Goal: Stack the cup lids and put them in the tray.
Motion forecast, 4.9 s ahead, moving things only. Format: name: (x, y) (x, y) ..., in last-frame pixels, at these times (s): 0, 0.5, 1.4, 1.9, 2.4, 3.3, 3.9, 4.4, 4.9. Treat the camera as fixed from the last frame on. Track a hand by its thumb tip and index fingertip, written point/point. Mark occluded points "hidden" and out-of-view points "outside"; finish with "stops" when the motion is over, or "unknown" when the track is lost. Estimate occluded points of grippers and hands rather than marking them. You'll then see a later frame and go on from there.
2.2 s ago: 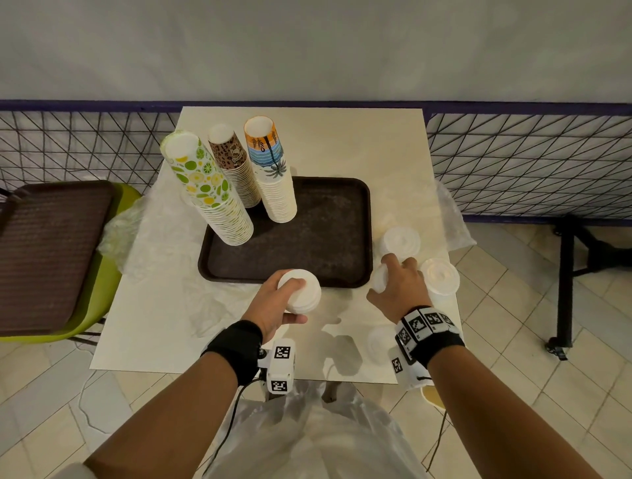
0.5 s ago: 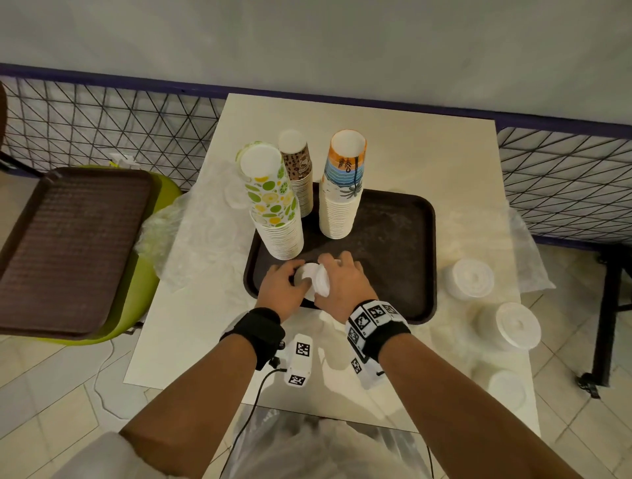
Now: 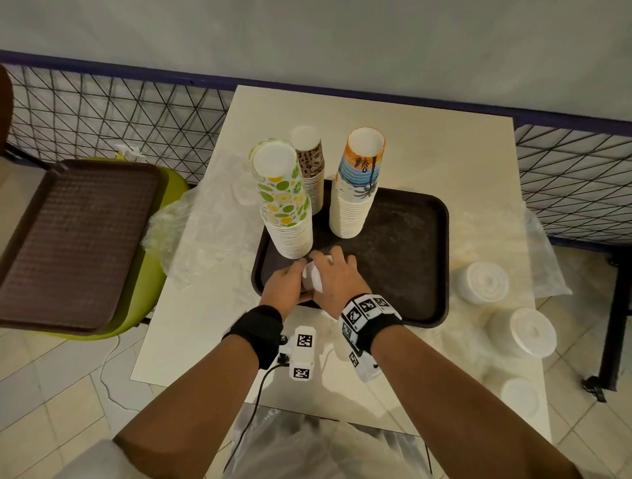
stack of small white lids: (315, 275) (320, 269) (327, 269) (333, 272) (336, 271) (336, 268) (336, 274) stops
left hand: (304, 260)/(313, 265) (316, 264)/(325, 278) (323, 264)/(318, 272) (328, 264)/(325, 259) (329, 262)/(323, 264) (333, 259)/(319, 253) (337, 263)/(328, 259) (337, 261)/(326, 269) (339, 266)/(325, 258)
right hand: (310, 298)/(312, 255) (317, 280)/(329, 240) (333, 276)/(336, 258) (329, 303)/(343, 253) (329, 296)/(349, 256) (326, 291)/(345, 261) (344, 274)/(342, 262) (339, 258)/(336, 263) (337, 283)/(342, 270)

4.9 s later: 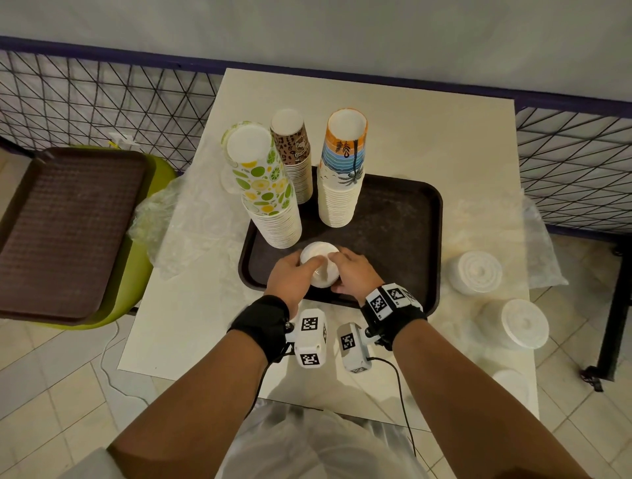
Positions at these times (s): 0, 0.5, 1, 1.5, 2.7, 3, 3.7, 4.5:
stack of small white lids: (320, 263) (323, 264) (320, 266) (321, 265) (310, 264) (309, 262) (300, 260) (301, 258)
left hand: (325, 256)/(313, 248) (323, 255)/(314, 248) (312, 261)/(311, 258) (315, 253)/(316, 252) (297, 254)/(298, 251) (296, 254)/(298, 253) (294, 250)/(290, 242) (299, 247)/(291, 244)
right hand: (326, 273)/(332, 260) (325, 256)/(329, 257) (337, 264)/(349, 252) (330, 256)/(330, 254) (315, 254)/(322, 260) (303, 286)/(323, 232) (300, 289)/(324, 250) (302, 283)/(317, 259)

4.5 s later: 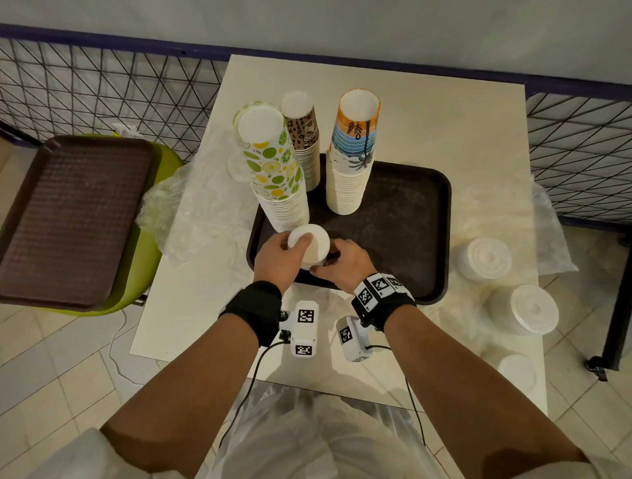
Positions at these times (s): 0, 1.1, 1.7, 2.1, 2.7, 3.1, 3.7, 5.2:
stack of medium white lids: hidden hidden hidden hidden (479, 401) (481, 396) (476, 393) (299, 315)
stack of medium white lids: (516, 373) (516, 373) (516, 373) (516, 373) (516, 373) (516, 373) (504, 368) (349, 258)
left hand: (308, 233)/(300, 231) (302, 240)/(294, 238) (304, 236)/(295, 238) (278, 246)/(255, 238) (454, 366)/(442, 341) (476, 428)/(476, 360) (466, 421)/(466, 364) (312, 337)/(295, 292)
right hand: (311, 269)/(325, 246) (312, 271)/(323, 244) (313, 272)/(327, 241) (353, 264)/(354, 252) (587, 371)/(575, 361) (532, 420)/(558, 395) (482, 379)/(522, 346) (341, 279)/(351, 234)

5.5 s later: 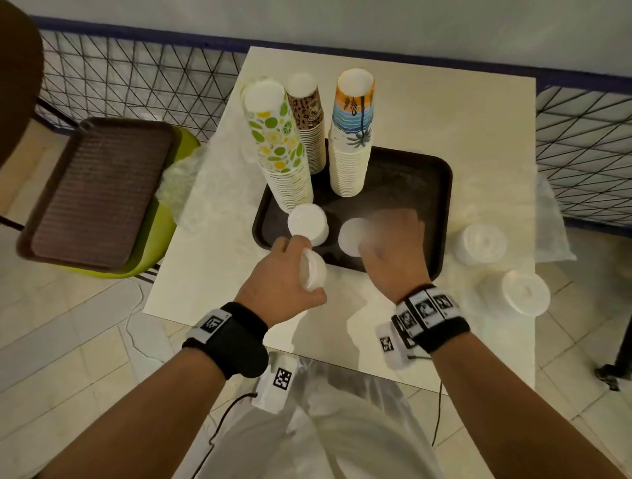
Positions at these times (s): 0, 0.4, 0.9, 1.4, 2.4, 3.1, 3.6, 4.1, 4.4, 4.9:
stack of medium white lids: (312, 270) (364, 258) (360, 240) (356, 230) (353, 231) stops
stack of large white lids: (521, 293) (521, 293) (521, 293) (521, 293) (521, 293) (521, 293) (521, 293) (527, 294) (526, 300) (538, 288)
left hand: (323, 295)/(311, 248) (371, 288)/(359, 240) (361, 249)/(359, 244) (355, 234)/(351, 239) (349, 231)/(347, 233) (347, 241)/(348, 250) (439, 284)/(430, 280) (531, 288)/(502, 280) (526, 294)/(497, 281) (547, 290)/(512, 273)
right hand: (363, 241)/(376, 217) (352, 270)/(358, 247) (368, 237)/(371, 221) (363, 226)/(365, 214) (364, 221)/(361, 213) (363, 223)/(367, 208) (559, 275)/(560, 258) (537, 292)/(524, 300) (541, 296)/(529, 302) (557, 285)/(548, 277)

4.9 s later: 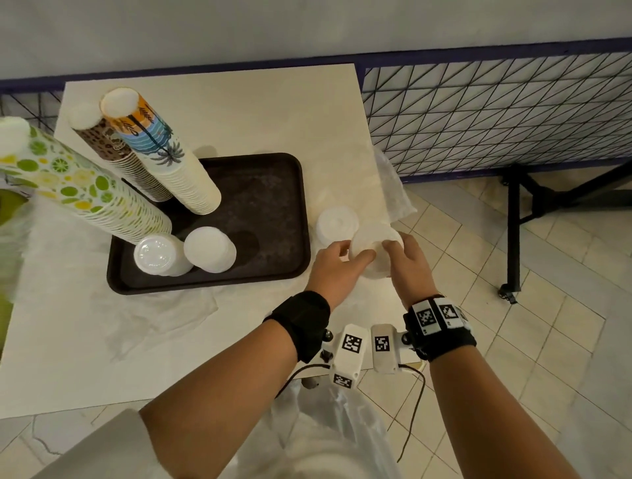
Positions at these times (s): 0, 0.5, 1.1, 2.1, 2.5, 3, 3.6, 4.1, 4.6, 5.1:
stack of large white lids: (376, 248) (273, 245) (267, 243) (269, 242) (269, 242) (269, 242) hidden hidden hidden hidden
stack of large translucent lids: (337, 225) (337, 225) (337, 225) (338, 221) (339, 221) (343, 214) (265, 237) (267, 240) (266, 237) (259, 218)
left hand: (374, 249)/(359, 242) (268, 248)/(267, 245) (261, 248)/(261, 249) (337, 225)/(325, 227) (336, 222)/(321, 224) (337, 216)/(318, 213) (256, 246)/(242, 243) (255, 250)/(245, 249) (263, 238)/(264, 242) (260, 220)/(255, 225)
right hand: (387, 241)/(385, 235) (282, 232)/(285, 223) (279, 232)/(281, 217) (350, 216)/(355, 210) (350, 220)/(355, 213) (355, 208)/(356, 200) (272, 223)/(273, 212) (276, 228)/(274, 214) (279, 225)/(277, 215) (271, 205)/(272, 197)

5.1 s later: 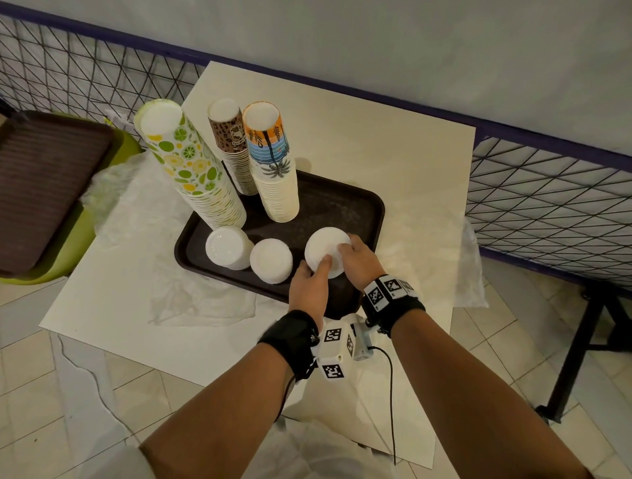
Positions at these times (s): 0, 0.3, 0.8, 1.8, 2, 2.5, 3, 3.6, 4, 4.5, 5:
stack of small white lids: (228, 247) (228, 247) (228, 247) (225, 247) (225, 246) (227, 245) (226, 244) (223, 244) (214, 244) stops
stack of medium white lids: (271, 261) (271, 261) (271, 261) (271, 260) (274, 261) (278, 253) (281, 240) (271, 237) stops
left hand: (329, 255)/(320, 253) (335, 251)/(315, 248) (340, 292)/(334, 281) (217, 280)/(223, 241) (222, 277)/(229, 239) (226, 270)/(236, 240) (227, 269)/(236, 240) (226, 271)/(236, 240) (220, 272)/(226, 234) (171, 209)/(134, 157) (202, 197)/(180, 145)
right hand: (344, 244)/(347, 233) (343, 241)/(347, 228) (355, 238)/(364, 223) (255, 288)/(270, 258) (258, 284)/(274, 256) (261, 270)/(278, 245) (266, 257)/(283, 234) (262, 271)/(276, 236) (264, 274)/(278, 242) (269, 196)/(303, 171) (248, 164)/(287, 135)

